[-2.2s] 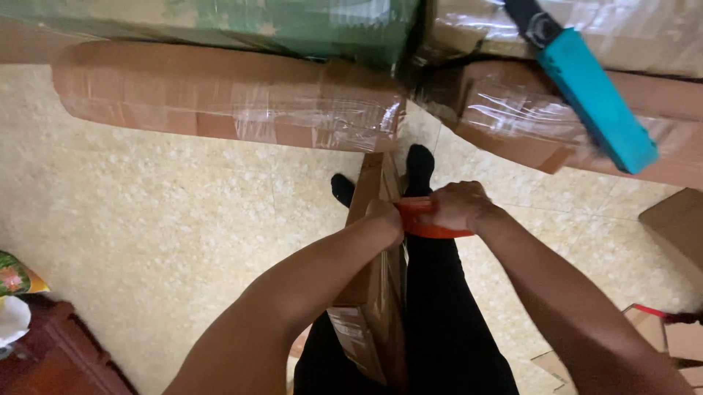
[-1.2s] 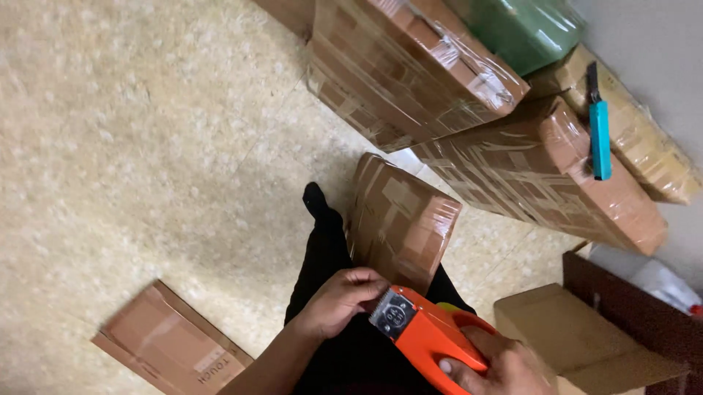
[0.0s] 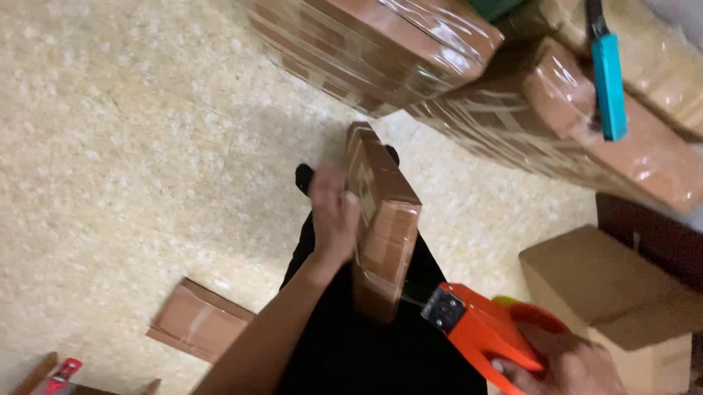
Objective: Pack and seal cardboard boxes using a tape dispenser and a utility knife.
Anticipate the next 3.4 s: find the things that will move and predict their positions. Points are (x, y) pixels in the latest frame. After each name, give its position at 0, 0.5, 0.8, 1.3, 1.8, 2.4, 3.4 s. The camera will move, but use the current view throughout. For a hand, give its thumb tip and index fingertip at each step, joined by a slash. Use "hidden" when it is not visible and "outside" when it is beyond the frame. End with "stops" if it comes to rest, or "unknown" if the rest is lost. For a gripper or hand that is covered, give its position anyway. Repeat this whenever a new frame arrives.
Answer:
orange tape dispenser with yellow tape roll: (485, 335) (486, 294) (486, 264) (429, 208) (449, 228) (451, 253) (428, 245)
flat taped cardboard box printed SOFT TOUCH: (380, 219) (378, 197) (387, 196) (416, 177) (381, 193) (381, 218) (353, 263)
left hand: (350, 194)/(332, 173) (435, 257)/(416, 250) (427, 265)/(418, 259) (471, 192)/(455, 182) (430, 173)/(417, 179) (405, 254)/(355, 206) (395, 260)/(337, 221)
right hand: (508, 364)/(510, 314) (498, 319)/(501, 284) (492, 279)/(494, 261) (426, 217)/(426, 202) (418, 210)/(419, 214) (438, 267)/(449, 261) (415, 258)/(413, 254)

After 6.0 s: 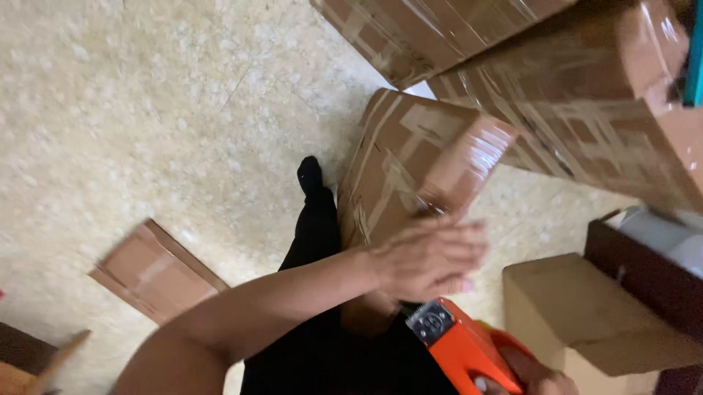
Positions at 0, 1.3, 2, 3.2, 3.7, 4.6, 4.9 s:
orange tape dispenser with yellow tape roll: (464, 351) (414, 271) (461, 282) outside (365, 392) (368, 385) (407, 360)
flat taped cardboard box printed SOFT TOUCH: (412, 192) (395, 204) (338, 174) (383, 177) (383, 177) (359, 212) (397, 226)
left hand: (465, 271)/(468, 250) (419, 302)/(416, 289) (392, 241)/(385, 246) (259, 253)/(259, 250) (302, 210)/(305, 209) (347, 337)/(334, 318) (346, 343)/(343, 328)
right hand: outside/(488, 368) (419, 279)/(414, 264) (443, 258)/(440, 267) outside/(401, 392) unknown

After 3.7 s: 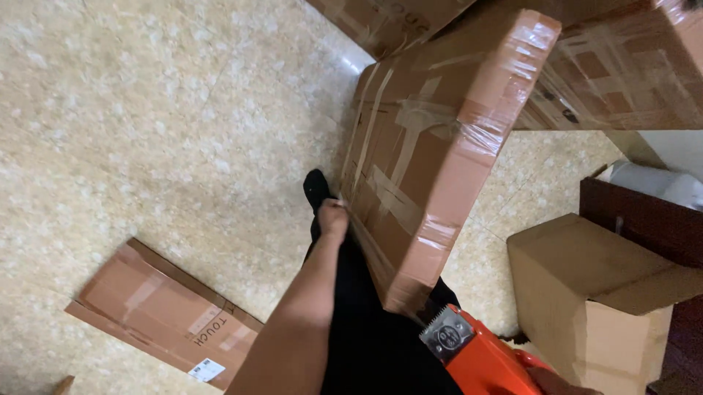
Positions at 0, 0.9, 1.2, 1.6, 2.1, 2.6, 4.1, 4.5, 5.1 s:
orange tape dispenser with yellow tape roll: (481, 364) (473, 359) (485, 332) (449, 281) (448, 290) (486, 314) (516, 350) (535, 358) (512, 279)
flat taped cardboard box printed SOFT TOUCH: (428, 165) (461, 189) (504, 196) (517, 214) (407, 187) (514, 228) (496, 240) (518, 259) (518, 259)
left hand: (340, 205)/(342, 204) (457, 314)/(437, 299) (451, 321)/(445, 307) (437, 347)/(437, 333) (381, 309)/(382, 286) (470, 322)/(457, 285) (487, 279)/(474, 275) (529, 294)/(524, 298) (298, 116)/(293, 123)

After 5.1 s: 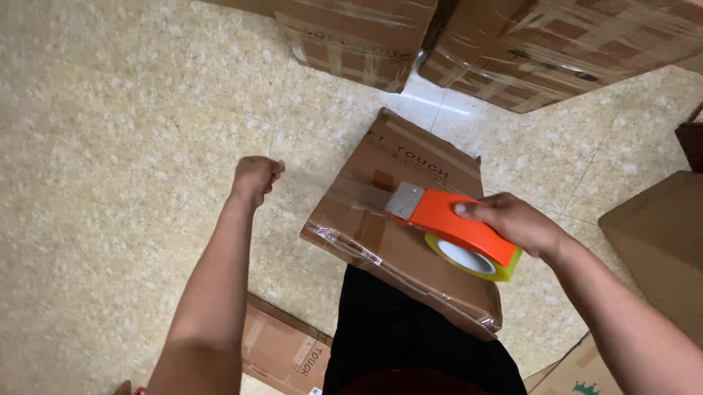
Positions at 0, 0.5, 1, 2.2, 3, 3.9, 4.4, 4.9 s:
orange tape dispenser with yellow tape roll: (458, 228) (449, 230) (439, 223) (533, 258) (516, 261) (567, 245) (569, 248) (517, 289)
flat taped cardboard box printed SOFT TOUCH: (401, 225) (408, 204) (411, 203) (448, 159) (480, 162) (633, 168) (672, 163) outside
left hand: (284, 164)/(282, 170) (318, 218)/(329, 222) (329, 191)/(317, 195) (285, 129)/(243, 125) (292, 106)/(236, 105) (517, 243)/(513, 216) (530, 228)/(527, 215) (549, 212)/(545, 207)
right hand: (461, 209)/(460, 225) (448, 205)/(445, 221) (432, 195)/(426, 210) (537, 228)/(523, 247) (527, 233)/(508, 246) (568, 208)/(545, 217) (577, 213)/(552, 226) (538, 270)/(512, 273)

